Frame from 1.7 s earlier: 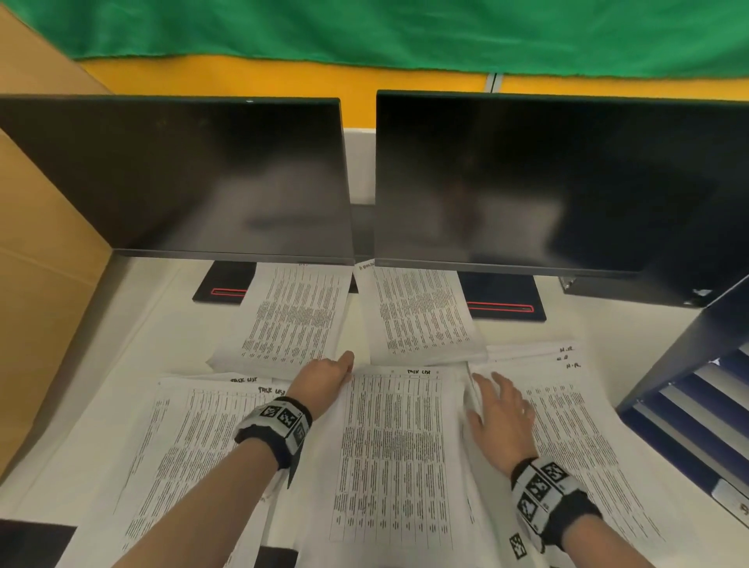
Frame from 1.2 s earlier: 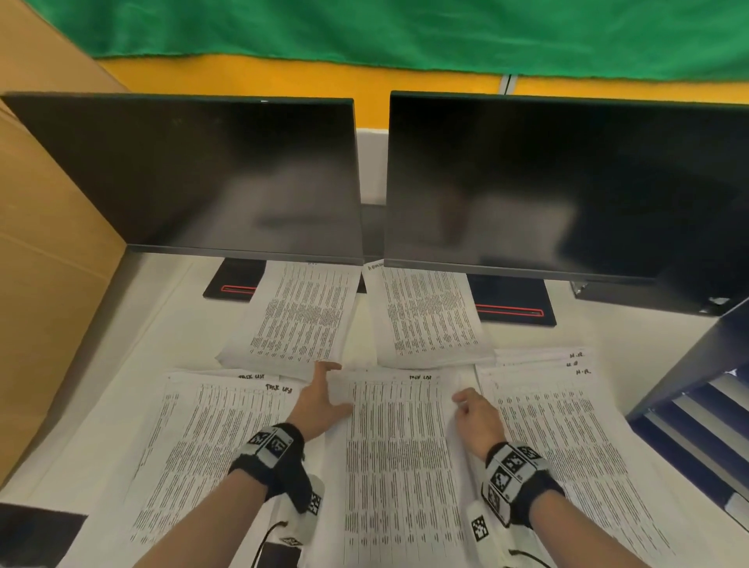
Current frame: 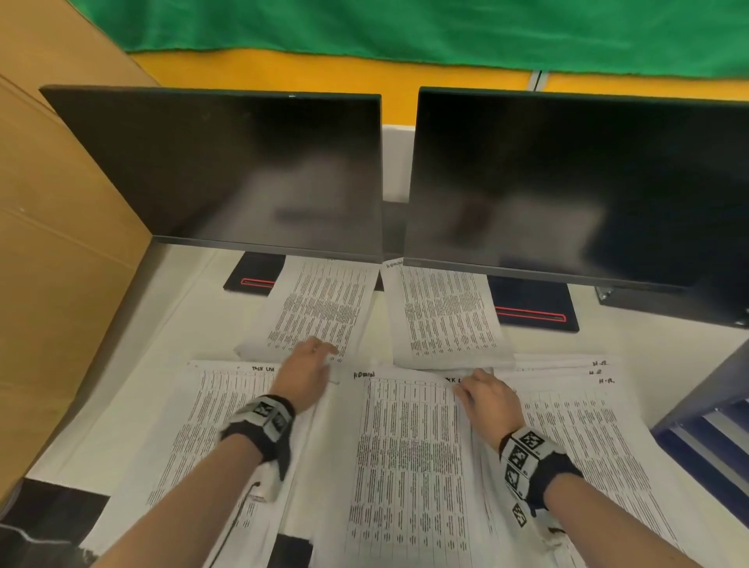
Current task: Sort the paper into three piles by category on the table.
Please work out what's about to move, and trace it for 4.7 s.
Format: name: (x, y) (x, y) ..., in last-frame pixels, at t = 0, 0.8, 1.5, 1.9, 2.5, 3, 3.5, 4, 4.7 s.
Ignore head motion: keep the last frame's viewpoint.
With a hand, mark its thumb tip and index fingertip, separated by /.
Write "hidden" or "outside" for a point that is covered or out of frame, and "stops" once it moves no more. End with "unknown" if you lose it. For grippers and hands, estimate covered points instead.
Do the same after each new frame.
printed sheet marked Admin: (410, 466) (410, 460) (452, 339) (446, 315) stops
printed sheet marked I.T.: hidden hidden (406, 466) (406, 466) (403, 434) (359, 373) (307, 315) (317, 312) (317, 312)
left hand: (322, 363)/(334, 349) (359, 366)/(353, 368) (350, 372)/(352, 369) (355, 370)/(356, 372) (352, 342)/(345, 333) (302, 363)/(304, 351) (249, 308)/(249, 299) (378, 379)/(379, 362) (366, 374)/(364, 380)
right hand: (457, 386)/(463, 396) (453, 435)/(463, 426) (502, 304)/(504, 309) (480, 298)/(477, 280) (453, 374)/(458, 380) (462, 377)/(463, 390) (441, 434)/(475, 401) (446, 439)/(475, 399) (450, 435)/(482, 396)

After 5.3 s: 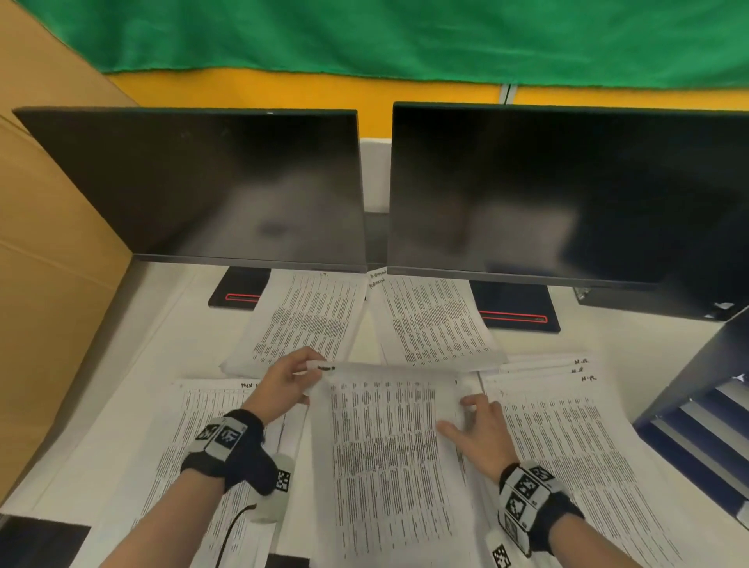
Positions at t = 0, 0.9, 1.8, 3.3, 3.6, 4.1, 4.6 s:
printed sheet marked Admin: (392, 463) (440, 317) (432, 314) stops
printed sheet marked Task List: hidden (410, 472) (416, 467) (210, 461) stops
printed sheet marked H.R.: hidden hidden hidden (408, 477) (416, 474) (567, 458) (566, 441)
left hand: (319, 372)/(325, 370) (357, 387)/(356, 364) (374, 382)/(360, 385) (356, 388)/(369, 376) (355, 384)/(357, 378) (354, 384)/(359, 386) (362, 403)/(362, 395)
right hand: (438, 424)/(461, 404) (485, 324)/(485, 326) (459, 414)/(471, 423) (468, 410)/(467, 412) (472, 445)/(473, 423) (613, 409)/(632, 390) (445, 413)/(448, 416)

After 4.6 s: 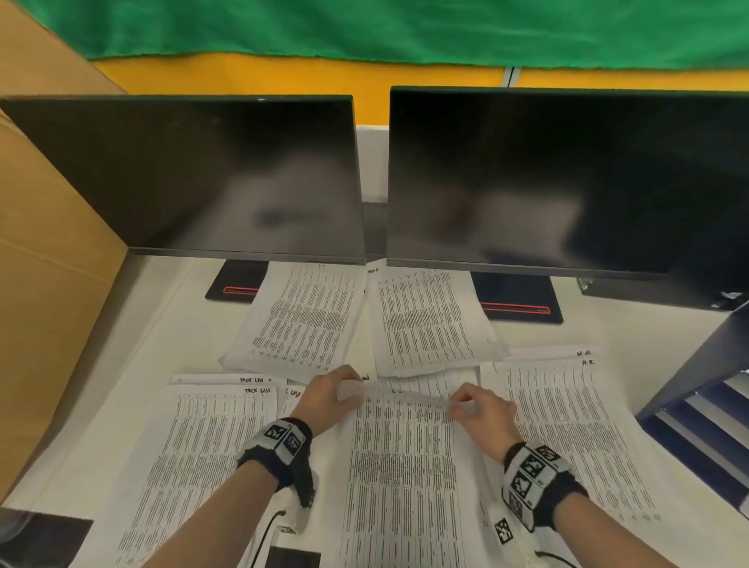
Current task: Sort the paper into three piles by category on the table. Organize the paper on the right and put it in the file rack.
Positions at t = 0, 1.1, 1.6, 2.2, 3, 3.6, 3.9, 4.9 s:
printed sheet marked I.T.: (404, 474) (301, 324) stops
printed sheet marked Admin: (424, 384) (424, 384) (424, 384) (440, 420) (428, 333) (426, 337) (434, 373) hidden
stack of Admin papers: hidden hidden (423, 305) (423, 305) (427, 311) (425, 323) (439, 360) (432, 310)
left hand: (361, 397)/(362, 389) (248, 324)/(231, 301) (380, 402)/(385, 365) (375, 354)/(371, 340) (398, 331)/(374, 321) (383, 327)/(363, 324) (382, 355)/(386, 340) (373, 303)/(376, 290)
right hand: (445, 407)/(449, 410) (432, 462)/(461, 404) (450, 466)/(450, 408) (482, 415)/(503, 352) (467, 317)/(473, 315) (473, 337)/(467, 329) (476, 394)/(463, 372) (467, 298)/(468, 292)

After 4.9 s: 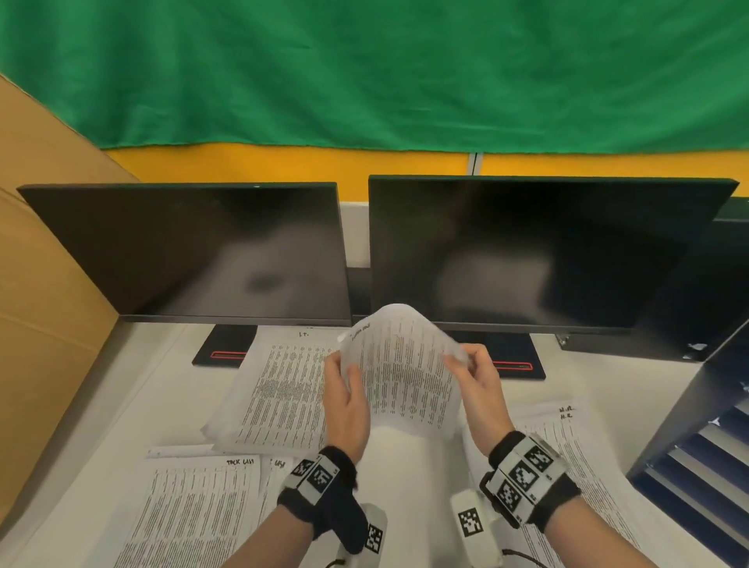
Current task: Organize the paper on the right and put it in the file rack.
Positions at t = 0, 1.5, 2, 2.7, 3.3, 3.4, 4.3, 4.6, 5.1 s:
stack of Admin papers: (404, 372) outside outside outside hidden hidden hidden hidden hidden
stack of H.R. papers: (573, 463) (573, 463) (573, 463) (573, 463) (571, 495) (558, 487) (588, 383) (590, 373) (586, 384)
left hand: (357, 365)/(359, 352) outside (649, 552)/(666, 550) (516, 457)/(519, 465) (495, 471)/(464, 460) (482, 465)/(451, 452) (492, 375)/(485, 353) (493, 371)/(485, 358) (485, 394)/(476, 374)
right hand: (446, 358)/(447, 352) outside outside outside/(738, 547) (599, 503)/(615, 503) (598, 507)/(598, 489) (600, 376)/(593, 365) (604, 370)/(608, 359) (614, 374)/(613, 338)

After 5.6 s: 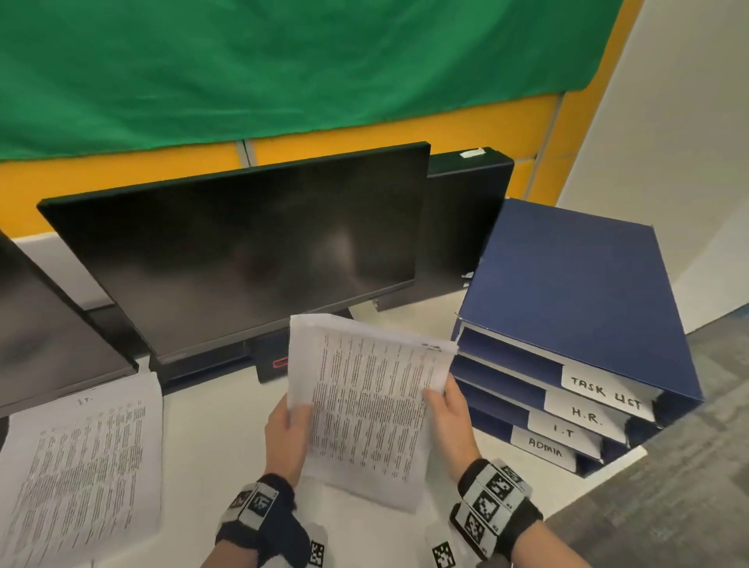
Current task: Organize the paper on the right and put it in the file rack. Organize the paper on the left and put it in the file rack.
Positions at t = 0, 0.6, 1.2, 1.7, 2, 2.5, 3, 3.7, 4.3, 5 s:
stack of H.R. papers: (367, 408) (534, 463) (540, 432) hidden hidden hidden hidden hidden hidden hidden
stack of Task List papers: outside outside outside outside outside outside outside outside (55, 451) (214, 356)
stack of I.T. papers: (80, 474) (80, 474) (80, 474) (80, 474) (73, 476) (150, 453) stops
left hand: (310, 403)/(321, 395) (463, 440)/(470, 431) (466, 396)/(464, 389) (216, 437)/(198, 424) (196, 463)/(155, 462) (230, 443)/(216, 443) outside outside (144, 372)/(79, 360) (234, 354)/(230, 347)
right hand: (423, 388)/(414, 365) (601, 440)/(603, 436) (523, 448)/(523, 441) (430, 404)/(422, 393) (336, 452)/(321, 454) (312, 444)/(300, 441) (198, 515)/(188, 524) outside (251, 400)/(246, 388) (314, 333)/(317, 322)

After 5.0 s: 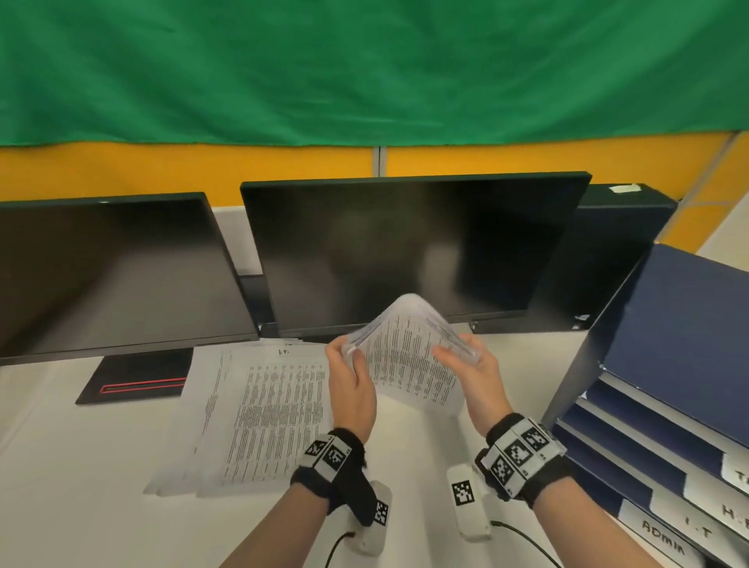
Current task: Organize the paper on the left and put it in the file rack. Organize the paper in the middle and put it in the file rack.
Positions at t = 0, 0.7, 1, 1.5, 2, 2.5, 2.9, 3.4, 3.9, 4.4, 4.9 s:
stack of Task List papers: (410, 355) (433, 365) (455, 381) (619, 566) outside (715, 544) (737, 502) hidden hidden hidden hidden
stack of I.T. papers: (252, 416) (252, 416) (252, 416) (252, 416) (252, 416) (252, 416) (252, 416) (252, 416) (257, 414) (252, 411) (375, 474)
left hand: (358, 346)/(356, 339) (365, 355)/(361, 340) (373, 359)/(375, 346) (520, 476)/(541, 470) (557, 478)/(588, 485) (603, 505)/(606, 493) (601, 452)/(610, 440) (482, 406)/(484, 412) (333, 449)/(298, 410) (282, 435)/(290, 410) (412, 448)/(394, 447)
right hand: (436, 345)/(437, 334) (456, 358)/(448, 341) (468, 376)/(463, 355) outside/(650, 542) outside outside (738, 564)/(674, 533) (684, 412)/(666, 405) (442, 466)/(426, 467) (424, 475)/(413, 479) (448, 436)/(435, 452)

